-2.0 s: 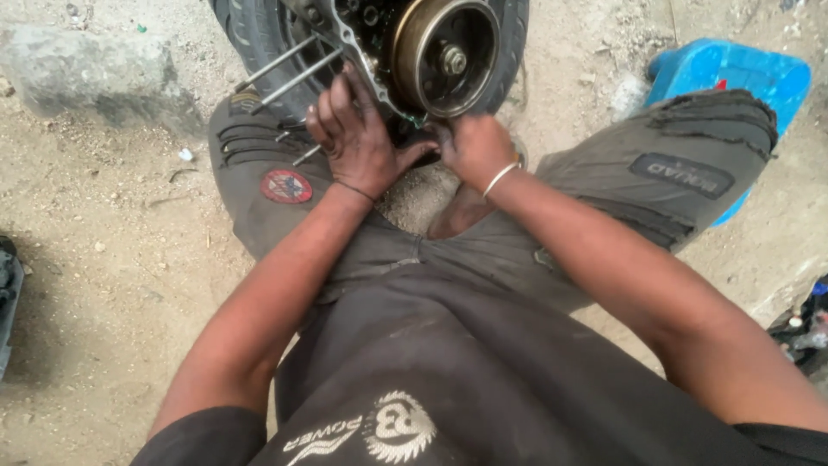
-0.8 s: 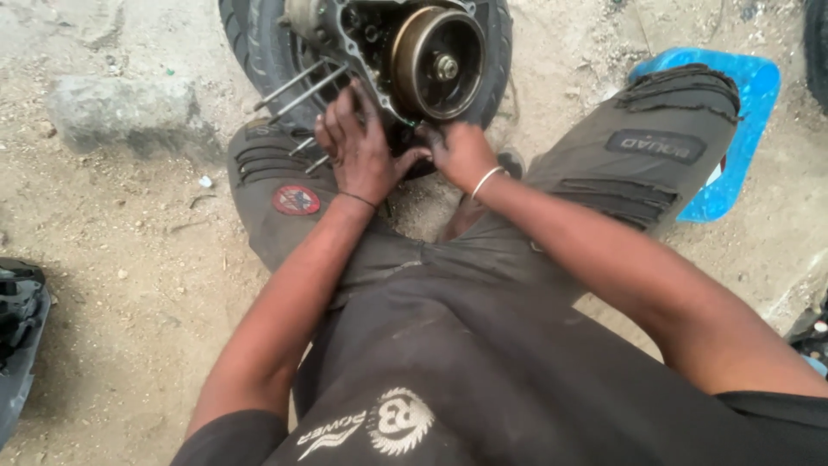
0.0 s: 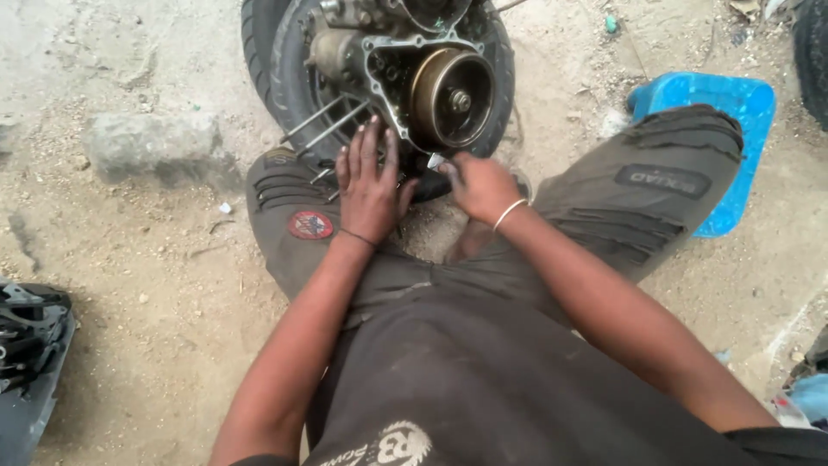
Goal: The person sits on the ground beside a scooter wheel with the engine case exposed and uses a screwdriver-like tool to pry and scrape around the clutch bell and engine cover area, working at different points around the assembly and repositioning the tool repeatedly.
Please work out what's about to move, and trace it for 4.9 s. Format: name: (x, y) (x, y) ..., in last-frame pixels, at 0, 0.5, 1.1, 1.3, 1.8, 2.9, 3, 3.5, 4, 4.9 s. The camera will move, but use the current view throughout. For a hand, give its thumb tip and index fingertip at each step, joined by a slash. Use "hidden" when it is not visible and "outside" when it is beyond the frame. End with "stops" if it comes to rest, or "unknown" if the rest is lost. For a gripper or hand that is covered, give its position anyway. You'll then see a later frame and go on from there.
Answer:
orange-handled scraper blade: (442, 166) (443, 164) (429, 185) (442, 177) (467, 166) (449, 221) (428, 227) (437, 200) (443, 192) (440, 200)
left hand: (416, 186)/(386, 130) (443, 188)/(375, 125) (428, 192)/(389, 122) (433, 200)/(384, 126) (420, 180)/(381, 127) (385, 168)/(360, 141) (422, 214)/(400, 187) (428, 211)/(421, 215) (439, 201)/(428, 205) (438, 209)/(434, 207)
right hand: (444, 169)/(456, 174) (446, 169)/(457, 170) (424, 182)/(444, 191) (442, 176)/(456, 180) (465, 165)/(481, 174) (448, 184)/(439, 201) (442, 188)/(429, 200) (457, 178)/(442, 185) stops

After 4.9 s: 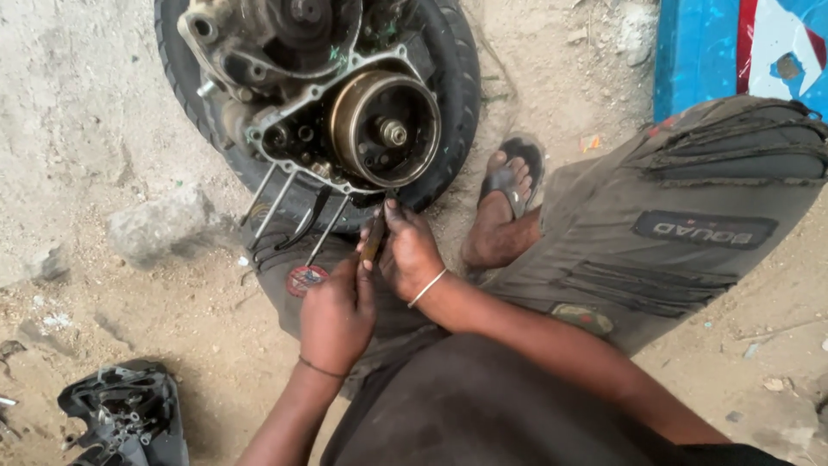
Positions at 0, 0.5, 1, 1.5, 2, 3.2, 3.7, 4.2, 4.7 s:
orange-handled scraper blade: (374, 238) (382, 229) (388, 253) (386, 247) (399, 256) (380, 179) (378, 206) (372, 209) (400, 179)
left hand: (365, 264)/(364, 255) (377, 263)/(374, 257) (312, 255)/(277, 226) (294, 210)/(252, 206) (250, 201)/(240, 211) (241, 218)/(237, 226) (250, 228)/(234, 219) (245, 225)/(240, 217) (250, 228)/(245, 214)
right hand: (390, 199)/(378, 211) (394, 195)/(383, 208) (391, 197)/(381, 210) (388, 186)/(382, 206) (384, 194)/(380, 199) (369, 172)/(370, 159) (369, 174)/(370, 150) (387, 152)/(387, 133) (403, 163)/(403, 150)

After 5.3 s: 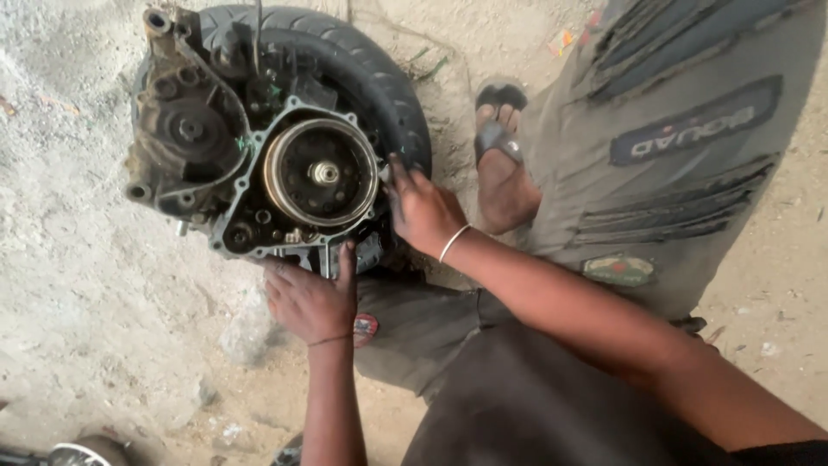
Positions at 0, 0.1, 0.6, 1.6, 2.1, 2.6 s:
orange-handled scraper blade: (391, 181) (392, 181) (410, 166) (401, 165) (578, 222) hidden
left hand: (346, 243)/(252, 252) (348, 242)/(248, 251) (347, 243)/(261, 249) (344, 244)/(266, 257) (339, 273)/(245, 263) (353, 294)/(245, 288)
right hand: (397, 193)/(395, 150) (397, 192)/(395, 150) (402, 173)/(405, 132) (409, 170)/(396, 156) (533, 102)/(516, 78) (518, 27)/(404, 41)

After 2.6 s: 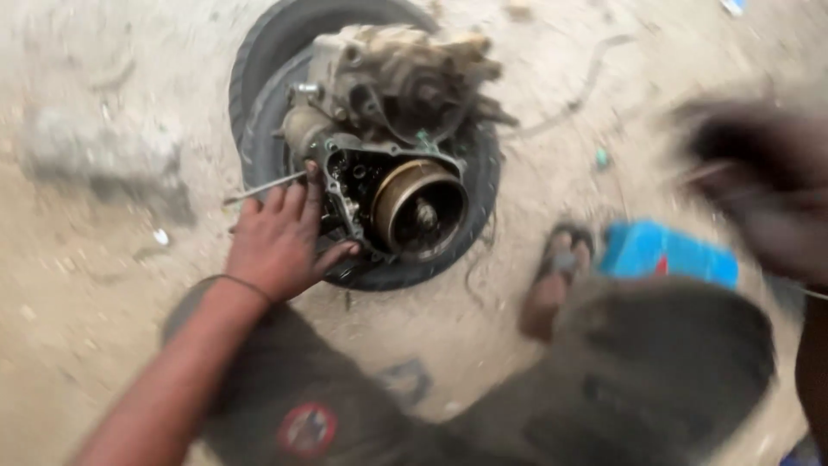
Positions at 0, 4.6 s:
left hand: (355, 242)/(300, 156) (263, 145)/(268, 150)
right hand: (671, 197)/(644, 163) (408, 231)/(385, 229)

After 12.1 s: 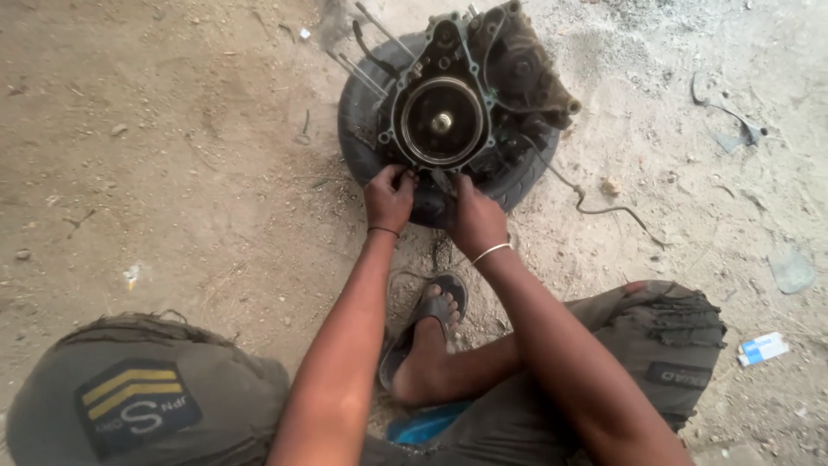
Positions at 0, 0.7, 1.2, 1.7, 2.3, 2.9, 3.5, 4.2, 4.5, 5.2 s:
orange-handled scraper blade: (446, 185) (440, 192) (444, 186) (454, 181) (441, 193) (437, 190) (440, 193) (425, 215) (426, 219) (437, 199)
left hand: (409, 171)/(409, 168) (438, 176)/(425, 169) (435, 176)/(423, 167) (435, 187)/(424, 163) (433, 179)/(427, 168) (432, 174)/(431, 180) (432, 173)/(432, 178) (427, 169)/(422, 170) (426, 177)/(423, 178) (431, 180)/(430, 186)
right hand: (450, 203)/(458, 178) (442, 191)/(446, 185) (441, 195)/(442, 181) (455, 185)/(456, 177) (443, 189)/(446, 189) (439, 186)/(443, 190) (442, 185)/(444, 185) (429, 182)/(419, 190) (429, 189)/(420, 197) (436, 194)/(439, 199)

